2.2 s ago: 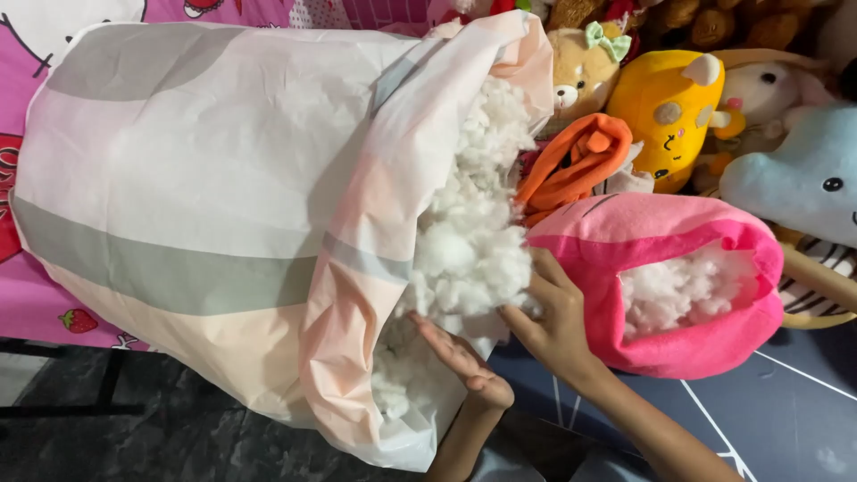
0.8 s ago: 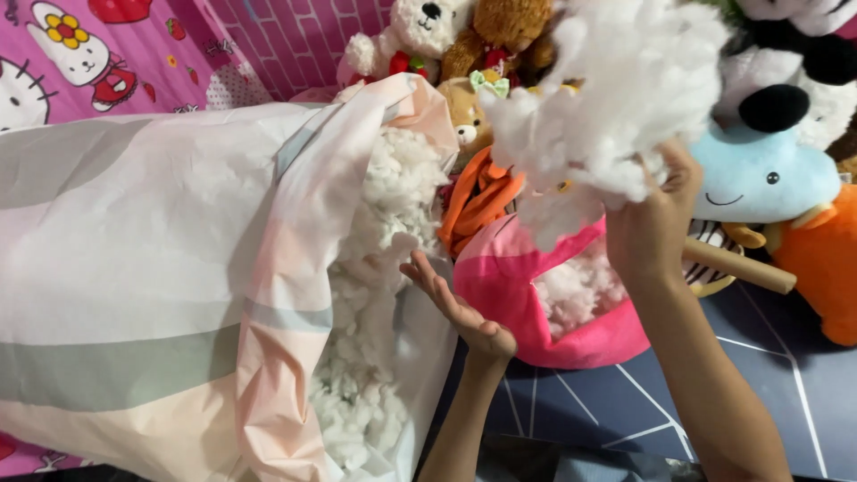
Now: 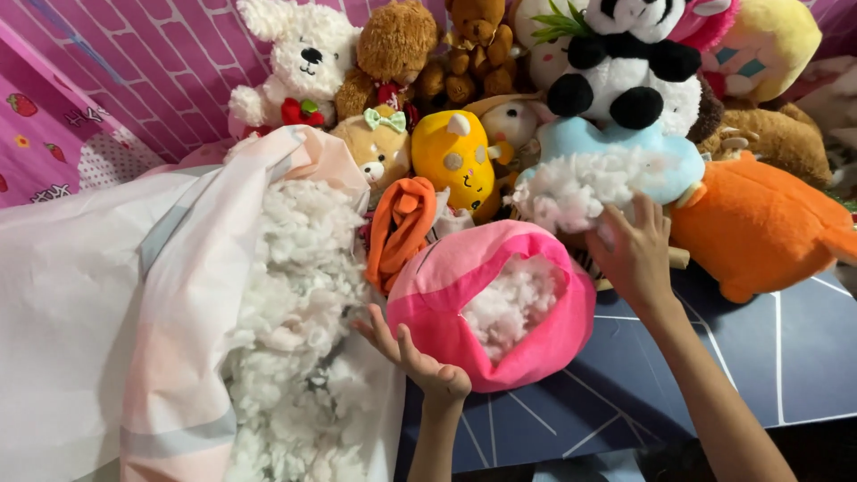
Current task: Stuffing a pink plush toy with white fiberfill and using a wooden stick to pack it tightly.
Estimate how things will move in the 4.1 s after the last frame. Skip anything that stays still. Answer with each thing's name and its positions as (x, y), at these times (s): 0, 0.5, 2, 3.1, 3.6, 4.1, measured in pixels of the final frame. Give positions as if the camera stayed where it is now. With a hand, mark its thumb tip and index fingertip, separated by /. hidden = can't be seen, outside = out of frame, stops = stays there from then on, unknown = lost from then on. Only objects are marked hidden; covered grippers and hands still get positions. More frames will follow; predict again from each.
wooden stick: (669, 256) (669, 256) (676, 258) (686, 291) stops
large clump of white fiberfill: (589, 187) (587, 187) (606, 219) stops
small wisp of white fiberfill: hidden hidden hidden (655, 293) (635, 290) (619, 306)
left hand: (444, 373)/(398, 324) (446, 375)/(402, 325) (444, 374)/(399, 326) (447, 377)/(401, 329) (448, 376)/(401, 327) (461, 333)/(434, 315)
right hand: (593, 232)/(602, 208) (592, 233)/(603, 191) (744, 240)/(758, 277) (692, 328)/(716, 316) (633, 307)/(628, 282) (630, 321)/(618, 303)

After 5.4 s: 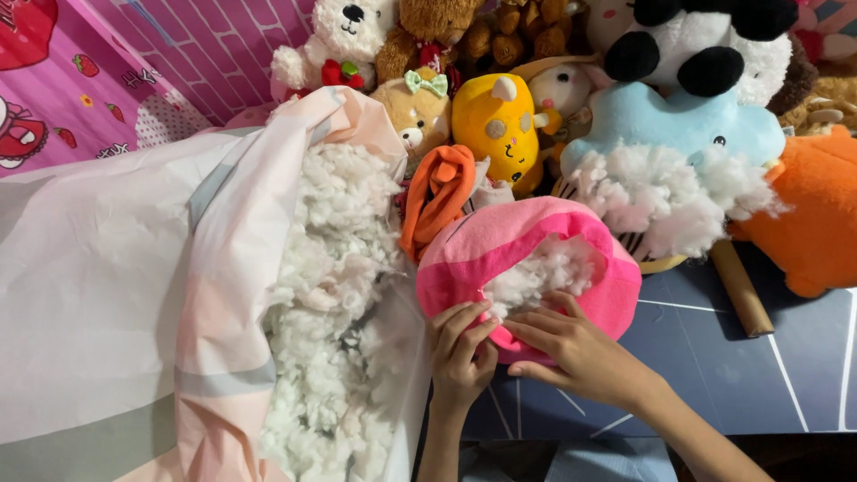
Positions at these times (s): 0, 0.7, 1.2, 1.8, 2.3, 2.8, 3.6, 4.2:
left hand: (485, 327)/(497, 321) (490, 348)/(494, 335) (517, 351)/(519, 334) (478, 348)/(490, 346) (486, 344)/(501, 356) (483, 356)/(504, 342) (468, 352)/(466, 310) (469, 355)/(459, 309)
right hand: (509, 377)/(498, 326) (578, 340)/(586, 348) (577, 343)/(583, 345) (591, 348)/(595, 349) (598, 339)/(608, 359) (647, 333)/(638, 321) (684, 239)/(680, 232) (738, 224)/(748, 220)

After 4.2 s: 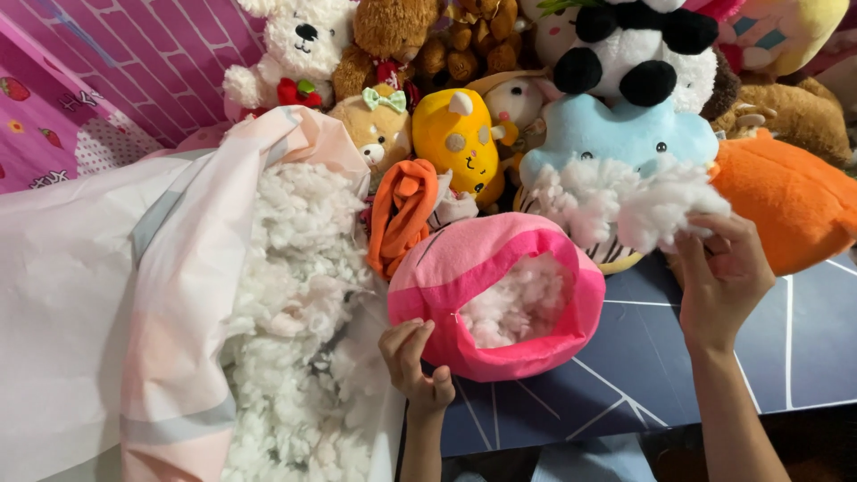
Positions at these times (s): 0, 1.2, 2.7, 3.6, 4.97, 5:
tuft of white fiberfill: (666, 204) (511, 313) (500, 313) hidden hidden hidden
tuft of white fiberfill: hidden hidden hidden (689, 191) (514, 317) (511, 315)
left hand: (441, 372)/(429, 325) (466, 343)/(467, 333) (454, 359)/(459, 332) (460, 368)/(430, 331) (484, 345)/(461, 304) (484, 344)/(459, 303)
right hand: (685, 226)/(693, 221) (549, 329)/(541, 311) (562, 360)/(533, 323) (685, 207)/(686, 172) (528, 334)/(514, 319) (526, 330)/(515, 313)

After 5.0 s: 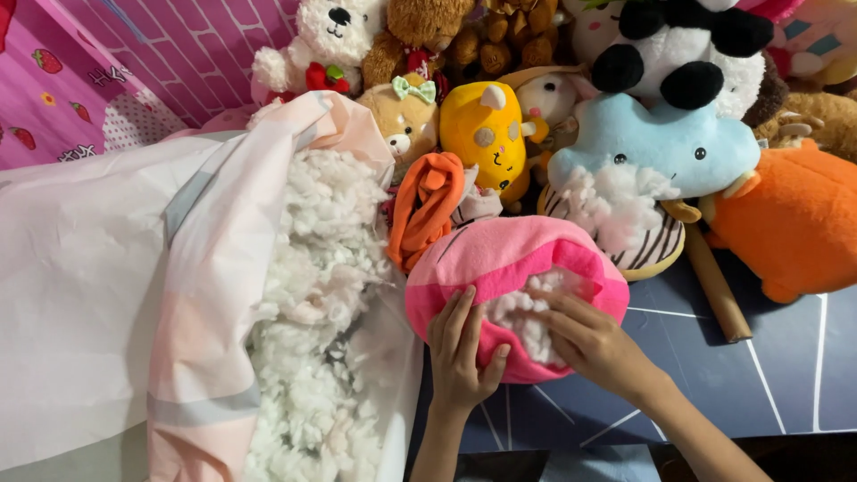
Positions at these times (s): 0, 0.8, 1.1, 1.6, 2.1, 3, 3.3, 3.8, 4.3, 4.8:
left hand: (505, 345)/(482, 301) (509, 347)/(478, 300) (507, 354)/(477, 305) (506, 350)/(476, 299) (508, 350)/(476, 299) (507, 351)/(475, 298) (506, 353)/(474, 299) (507, 353)/(475, 298) (507, 348)/(476, 298) (589, 357)/(562, 304)
right hand: (548, 332)/(537, 315) (602, 362)/(611, 299) (538, 286)/(527, 239) (585, 298)/(618, 233) (550, 328)/(548, 293) (587, 342)/(569, 283) (592, 314)/(582, 303) (582, 304)/(594, 298) (592, 354)/(585, 334) (615, 338)/(611, 339)

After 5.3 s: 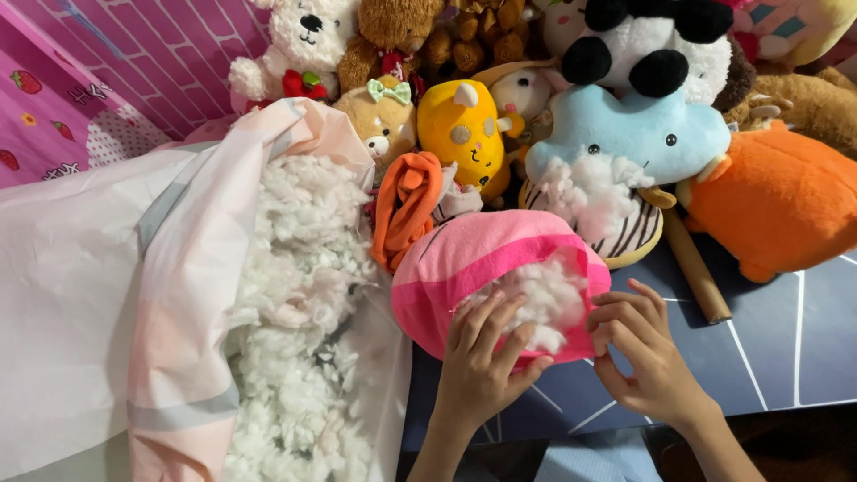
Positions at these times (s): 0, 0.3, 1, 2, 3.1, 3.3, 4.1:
large clump of white fiberfill: (593, 191) (593, 191) (593, 191) (593, 191) (603, 191) (634, 175) (511, 294)
left hand: (555, 354)/(528, 331) (540, 350)/(536, 344) (546, 359)/(533, 338) (465, 339)/(481, 361) (466, 345)/(483, 345) (465, 347)/(481, 348) (469, 288)/(457, 283)
right hand: (600, 342)/(603, 357) (569, 358)/(571, 345) (576, 339)/(578, 347) (591, 329)/(595, 344) (634, 224)/(625, 195) (655, 201)/(663, 181) (555, 324)/(513, 306)

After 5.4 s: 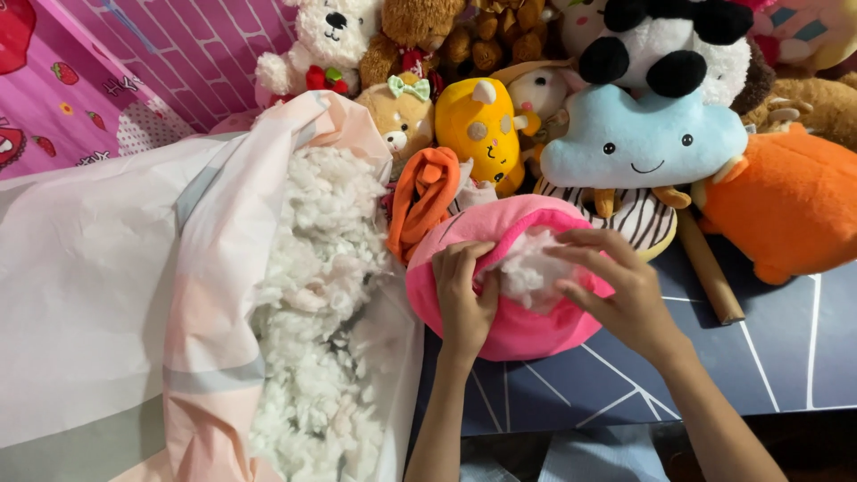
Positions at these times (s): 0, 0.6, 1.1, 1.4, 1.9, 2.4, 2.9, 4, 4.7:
left hand: (491, 268)/(495, 250) (508, 239)/(512, 232) (498, 236)/(499, 241) (540, 263)/(500, 222) (533, 260)/(513, 228) (499, 261)/(508, 261) (512, 263)/(519, 251) (493, 253)/(494, 254) (489, 259)/(493, 263)
right hand: (551, 284)/(547, 250) (543, 271)/(549, 264) (576, 253)/(570, 225) (572, 245)/(558, 218) (572, 248)/(560, 240) (567, 258)/(573, 244) (566, 273)/(583, 234) (573, 243)/(578, 247) (569, 246)/(568, 217)

